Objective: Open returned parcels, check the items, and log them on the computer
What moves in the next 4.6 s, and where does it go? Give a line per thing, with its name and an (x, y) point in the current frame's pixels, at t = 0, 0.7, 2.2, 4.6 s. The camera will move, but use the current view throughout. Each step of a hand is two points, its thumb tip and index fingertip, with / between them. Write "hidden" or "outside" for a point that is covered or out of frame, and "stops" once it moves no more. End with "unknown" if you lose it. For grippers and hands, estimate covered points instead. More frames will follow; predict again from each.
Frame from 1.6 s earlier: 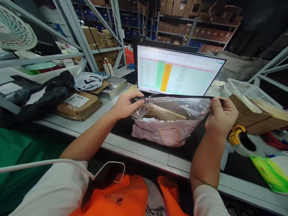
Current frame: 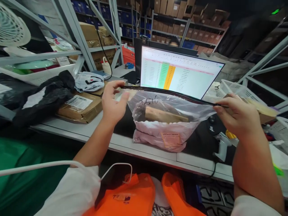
clear zip bag with black seal: (169, 107) (157, 107) (81, 121) hidden
white plastic mailer with label: (162, 136) (169, 138) (103, 142) hidden
flat tan product package: (164, 115) (163, 113) (170, 124) (165, 136)
left hand: (130, 94)/(125, 87) (161, 129)/(160, 131) (83, 142)/(80, 147) (149, 141)/(154, 135)
right hand: (216, 107)/(214, 108) (172, 108)/(167, 111) (181, 118)/(181, 120) outside

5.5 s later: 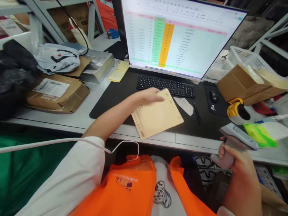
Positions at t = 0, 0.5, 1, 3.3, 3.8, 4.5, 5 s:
flat tan product package: (157, 113) (138, 92) (143, 109) hidden hidden hidden hidden
gray barcode scanner: (236, 142) (195, 133) (216, 117) hidden hidden (200, 131) (192, 127)
black plastic mailer with label: (14, 78) (14, 78) (14, 78) (3, 83) outside (131, 102) (130, 108)
left hand: (164, 100)/(162, 99) (127, 81)/(124, 77) (134, 90)/(131, 89) outside outside (114, 103)/(113, 100) (113, 109)/(112, 107)
right hand: (223, 143)/(221, 141) (187, 142)/(188, 145) (215, 117)/(216, 119) unknown

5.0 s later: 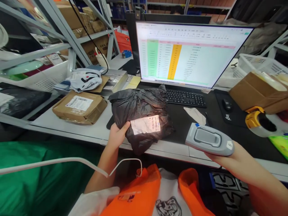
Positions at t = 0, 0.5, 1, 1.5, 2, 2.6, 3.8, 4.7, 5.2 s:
gray barcode scanner: (209, 141) (236, 128) (241, 131) stops
black plastic mailer with label: (142, 118) (137, 127) (133, 126) (138, 124) (144, 121) (157, 102) (161, 119) (141, 123) (150, 130)
white zip bag printed 'beauty': hidden hidden hidden hidden hidden hidden hidden (159, 140) (161, 150)
slim black utility knife: (207, 119) (207, 119) (208, 120) (209, 120) (210, 121) (220, 114) (212, 124) stops
left hand: (129, 121)/(128, 119) (121, 128)/(120, 130) (119, 128)/(118, 130) (111, 131)/(111, 129) (114, 120)/(119, 117) (147, 86)/(141, 90) (169, 103)/(157, 106) (158, 156)/(158, 139) (155, 158)/(160, 140)
right hand: (205, 152)/(197, 138) (231, 127)/(237, 131) (194, 108)/(195, 106) (191, 103)/(194, 101) (210, 126)/(215, 126) (219, 122)/(219, 118) (187, 118)/(184, 110) (163, 150)/(166, 150) (170, 151)/(170, 147)

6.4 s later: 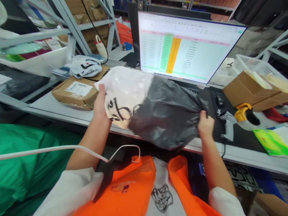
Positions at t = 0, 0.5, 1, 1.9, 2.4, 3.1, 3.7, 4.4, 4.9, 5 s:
black plastic mailer with label: (170, 114) (185, 111) (167, 138) stops
white zip bag printed 'beauty': (124, 96) (146, 98) (166, 100) (162, 102) (163, 106) (158, 111) (155, 106) (144, 115) (155, 117) (154, 120)
right hand: (203, 110)/(198, 115) (189, 106)/(197, 95) (193, 103)/(176, 103) (154, 125)/(154, 106) (176, 94)/(178, 91) (138, 87)/(141, 91) (189, 107)/(190, 109) (156, 118)/(164, 123) (166, 98)/(174, 106) (164, 103)/(173, 109)

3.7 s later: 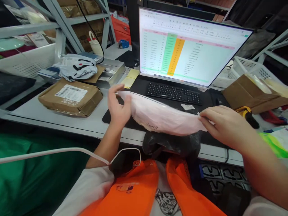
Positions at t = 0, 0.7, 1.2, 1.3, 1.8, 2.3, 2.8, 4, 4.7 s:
white zip bag printed 'beauty': (163, 116) (151, 126) (162, 128) (161, 131) (148, 125) (160, 123) (163, 107) stops
left hand: (131, 95)/(129, 92) (150, 126)/(143, 122) (144, 138)/(144, 137) (144, 138)/(150, 133) (146, 125)/(145, 132) (151, 105)/(146, 108) (149, 84)/(145, 88) (139, 95)/(138, 93) (139, 94)/(141, 93)
right hand: (200, 118)/(200, 119) (164, 131)/(173, 136) (175, 108)/(183, 115) (174, 113)/(183, 120) (170, 140)/(162, 139) (173, 152)/(169, 152) (192, 104)/(189, 99) (182, 109)/(182, 99) (182, 110)/(181, 100)

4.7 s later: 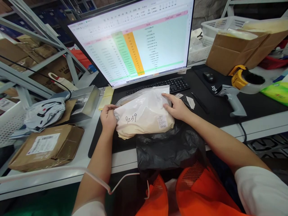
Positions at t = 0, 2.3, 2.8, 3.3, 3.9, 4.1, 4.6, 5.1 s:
gray barcode scanner: (231, 98) hidden (234, 91) stops
white zip bag printed 'beauty': (144, 114) (143, 117) (140, 123) (146, 125) (146, 123) (147, 122) (146, 138) (146, 129)
black computer mouse: (208, 77) (208, 77) (203, 79) (205, 76) (206, 74) (206, 74) (204, 73) (202, 73)
left hand: (113, 111)/(115, 108) (124, 114)/(126, 113) (137, 141)/(133, 148) (146, 137)/(148, 123) (141, 128)/(138, 112) (140, 125)/(128, 106) (135, 146)/(132, 156) (136, 132)/(137, 125)

